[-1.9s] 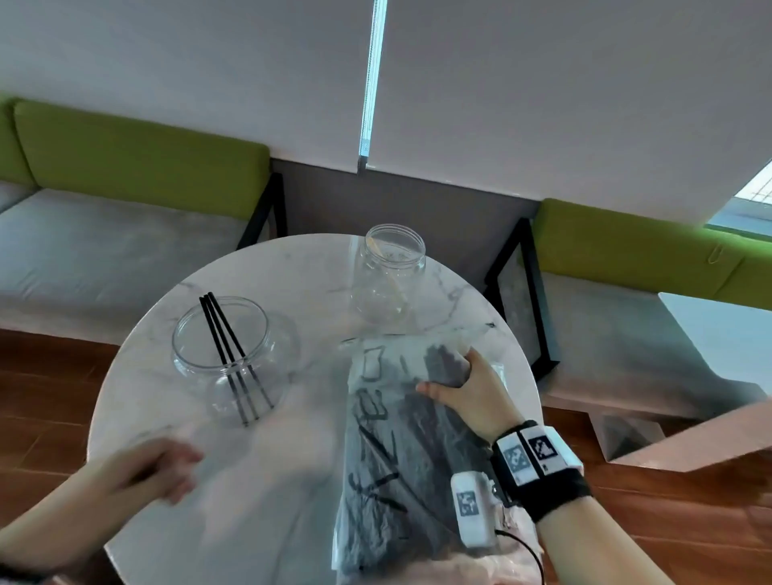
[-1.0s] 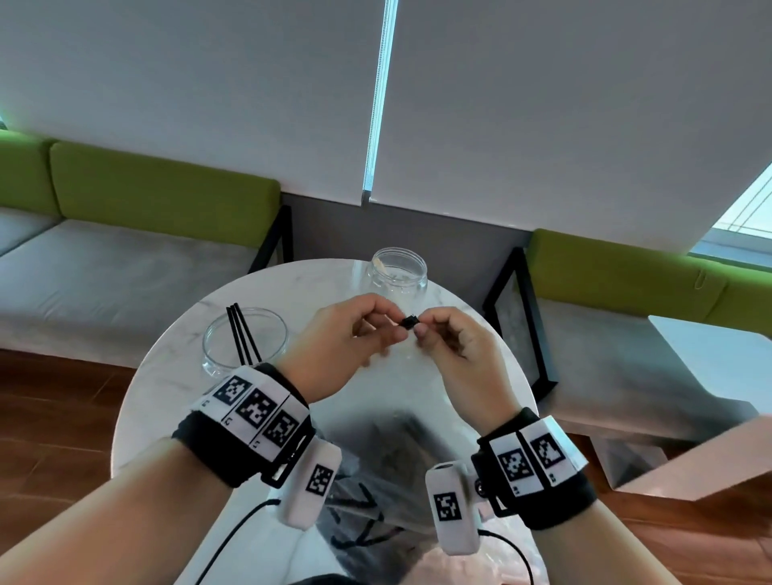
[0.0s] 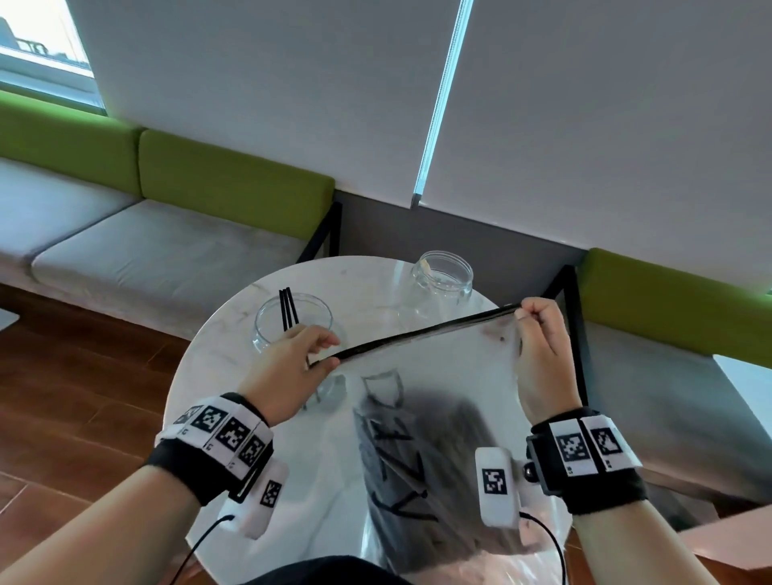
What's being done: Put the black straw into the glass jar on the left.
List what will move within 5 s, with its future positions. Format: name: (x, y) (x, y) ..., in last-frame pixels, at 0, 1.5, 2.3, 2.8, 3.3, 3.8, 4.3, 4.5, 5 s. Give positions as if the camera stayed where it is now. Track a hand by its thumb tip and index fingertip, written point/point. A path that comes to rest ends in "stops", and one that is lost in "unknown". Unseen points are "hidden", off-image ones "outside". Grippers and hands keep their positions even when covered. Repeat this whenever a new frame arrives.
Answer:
frosted plastic zip bag: (432, 440) (430, 475) (426, 477) (419, 481) (414, 483) (325, 418) (310, 431) (320, 438) (312, 443)
large bundle of black straws: (425, 476) (419, 432) (416, 422) (411, 428) (407, 420) (335, 371) (313, 376) (322, 385) (319, 384)
left hand: (335, 360)/(340, 347) (375, 417)/(397, 352) (388, 414)/(401, 346) (403, 391)/(390, 343) (400, 480)/(400, 360) (319, 386)/(313, 354) (303, 394)/(291, 327) (317, 421)/(312, 352) (312, 407)/(293, 390)
right hand: (522, 314)/(517, 313) (438, 389)/(431, 391) (434, 447)/(428, 365) (426, 444)/(429, 373) (423, 435)/(404, 396) (364, 394)/(360, 350) (373, 394)/(352, 366) (382, 399)/(359, 374) (313, 424)/(333, 373)

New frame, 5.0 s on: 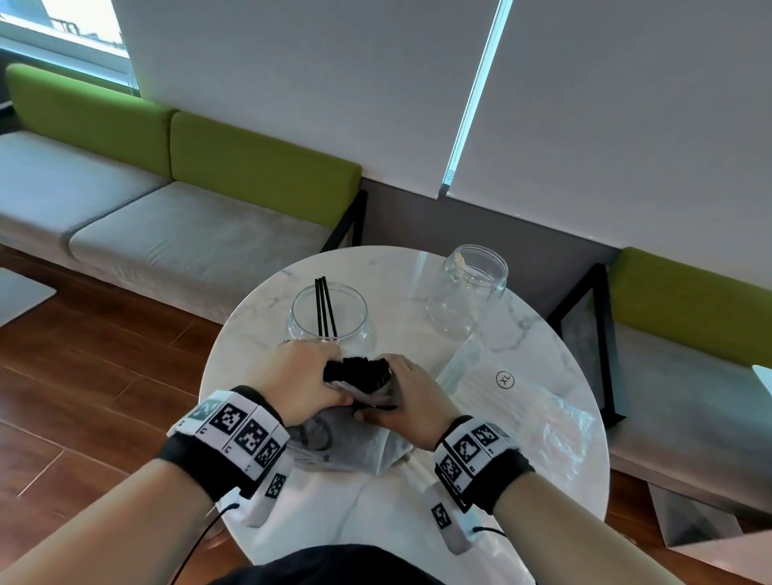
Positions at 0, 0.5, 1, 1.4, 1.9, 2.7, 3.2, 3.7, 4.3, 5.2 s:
frosted plastic zip bag: (350, 434) (346, 439) (348, 438) (348, 437) (339, 428) (331, 422) (322, 425) (312, 430) (320, 435) (319, 436)
large bundle of black straws: (357, 376) (346, 382) (347, 383) (349, 382) (349, 370) (340, 366) (324, 372) (337, 359) (341, 360) (350, 356)
left hand: (351, 399)/(332, 381) (343, 412)/(343, 350) (338, 404)/(336, 342) (335, 407)/(350, 382) (334, 383)/(322, 359) (326, 368)/(301, 366) (316, 404)/(302, 368) (304, 387)/(294, 363) (303, 385)/(314, 359) (303, 389)/(305, 362)
right hand: (352, 416)/(369, 366) (330, 419)/(336, 361) (343, 416)/(345, 363) (343, 411)/(347, 365) (349, 391)/(357, 363) (366, 348)/(369, 314) (333, 389)/(335, 341) (337, 414)/(323, 410) (337, 396)/(344, 341) (328, 385)/(306, 355)

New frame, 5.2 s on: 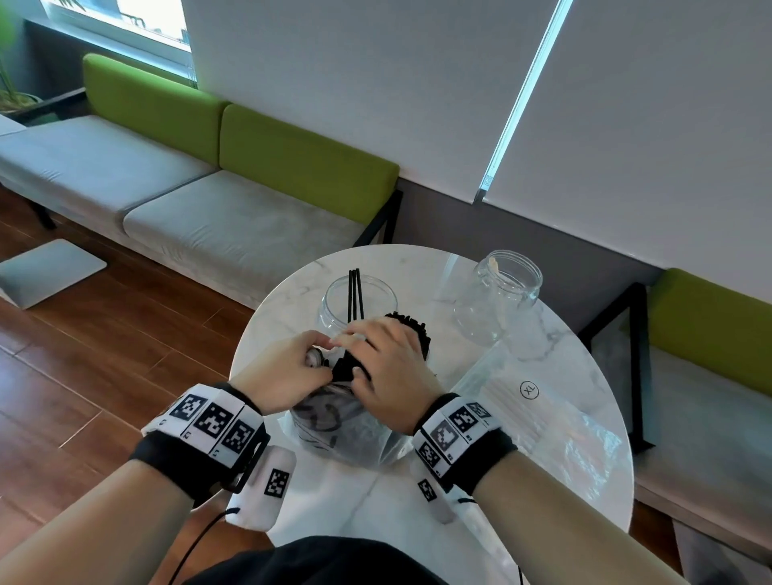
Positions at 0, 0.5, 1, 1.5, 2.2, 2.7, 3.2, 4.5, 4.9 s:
frosted plastic zip bag: (344, 420) (344, 421) (347, 412) (344, 414) (354, 412) (335, 401) (331, 398) (317, 401) (320, 406)
left hand: (333, 372)/(336, 347) (336, 367)/(336, 338) (346, 347)/(324, 322) (334, 356)/(327, 316) (331, 347)/(342, 339) (328, 361)/(341, 334) (316, 362)/(342, 332) (310, 363)/(327, 338) (315, 362)/(322, 344)
right hand: (356, 371)/(338, 340) (349, 372)/(344, 353) (354, 390)/(356, 381) (347, 422)/(354, 390) (397, 391)/(389, 384) (389, 381)/(387, 378) (383, 351)/(394, 340) (323, 379)/(356, 353) (343, 362)/(357, 354)

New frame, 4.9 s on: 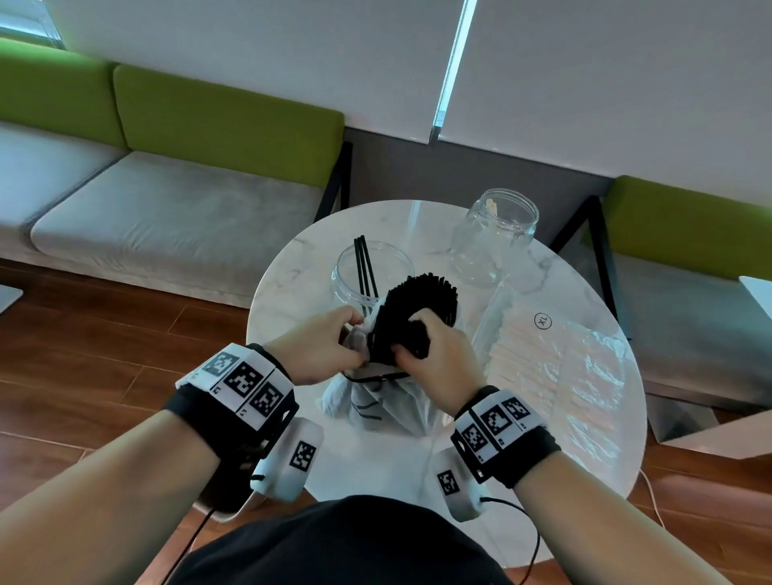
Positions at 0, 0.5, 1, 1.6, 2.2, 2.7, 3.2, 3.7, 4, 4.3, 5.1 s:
large bundle of black straws: (413, 316) (412, 321) (416, 314) (419, 313) (420, 314) (418, 324) (420, 323) (420, 326) (423, 325) (421, 324) (429, 341)
left hand: (365, 352)/(366, 332) (362, 361)/(363, 334) (367, 360)/(369, 314) (354, 359)/(376, 312) (377, 346)/(373, 332) (361, 373)/(365, 355) (356, 368)/(364, 364) (352, 375)/(354, 367) (360, 381)/(355, 370) (357, 385)/(348, 375) (368, 393)/(372, 355)
right hand: (392, 345)/(405, 333) (435, 322)/(441, 293) (376, 364)/(376, 338) (376, 349)/(374, 332) (384, 383)/(393, 369) (409, 380)/(403, 372) (389, 366)/(418, 329) (446, 340)/(467, 308) (417, 405)/(414, 371) (429, 381)/(446, 348) (438, 388)/(451, 344)

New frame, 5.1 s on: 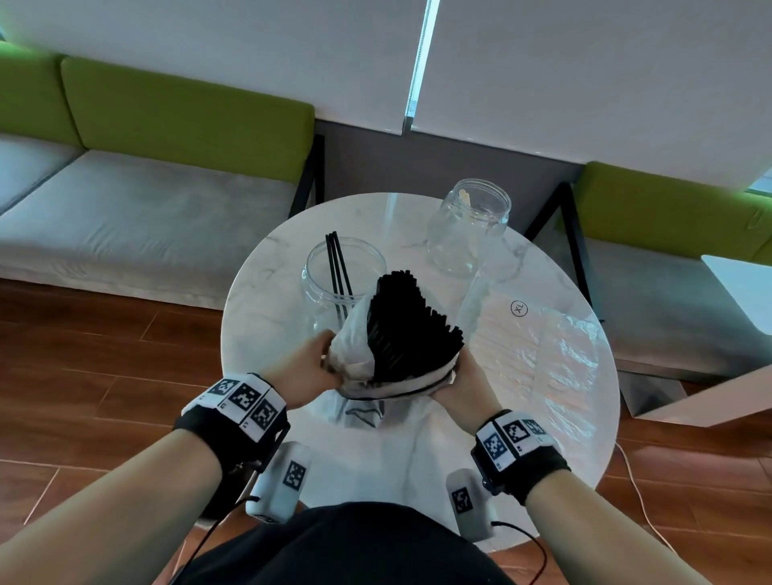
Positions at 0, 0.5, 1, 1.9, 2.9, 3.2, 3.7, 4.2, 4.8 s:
frosted plastic zip bag: (374, 392) (381, 401) (368, 403) (289, 396) (308, 408) (318, 415) (308, 401) (310, 397) (316, 392)
large bundle of black straws: (407, 335) (403, 337) (407, 349) (307, 330) (288, 331) (290, 337) (284, 330) (283, 329) (295, 325)
handful of black straws: hidden hidden hidden hidden hidden hidden hidden (328, 326) (347, 294)
left hand: (346, 391)/(350, 353) (359, 384)/(355, 323) (358, 373)/(354, 365) (271, 357)/(260, 375) (299, 390)/(281, 361) (298, 400)/(285, 368) (288, 393)/(275, 357) (287, 391)/(264, 328) (299, 388)/(276, 337)
right hand: (417, 382)/(428, 338) (419, 400)/(428, 350) (410, 406)/(417, 363) (316, 384)/(334, 314) (287, 382)/(318, 306) (293, 389)/(315, 325) (288, 376)/(307, 311) (299, 361)/(310, 328) (318, 311)/(323, 293)

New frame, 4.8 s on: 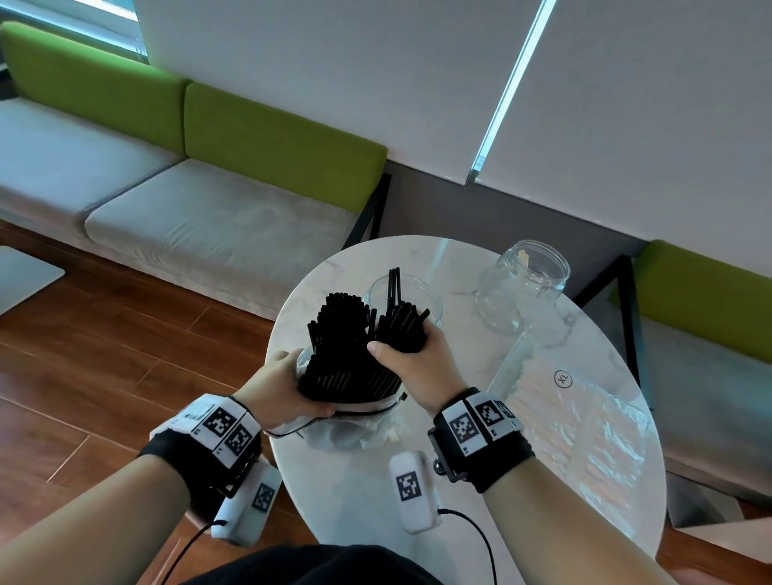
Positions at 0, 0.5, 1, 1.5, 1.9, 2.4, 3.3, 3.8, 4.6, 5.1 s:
large bundle of black straws: (343, 352) (341, 355) (338, 351) (341, 352) (343, 351) (347, 349) (342, 346) (338, 344) (338, 346) (327, 360)
handful of black straws: (401, 334) (391, 336) (420, 321) (446, 315) (505, 295) (443, 282) (392, 306) (403, 303) stops
left hand: (335, 415)/(322, 360) (334, 413)/(323, 368) (335, 413)/(322, 361) (338, 416)/(325, 373) (324, 406)/(315, 385) (321, 402)/(306, 386) (321, 399)/(307, 380) (317, 395)/(301, 380) (316, 395)/(310, 384) (331, 411)/(317, 389)
right hand: (371, 345)/(378, 329) (361, 350)/(362, 323) (400, 296)/(418, 283) (449, 273)/(462, 268) (544, 248)/(559, 251) (436, 252)/(447, 250) (373, 278)/(382, 271) (411, 259)/(417, 263) (348, 395)/(371, 350) (361, 414)/(378, 395)

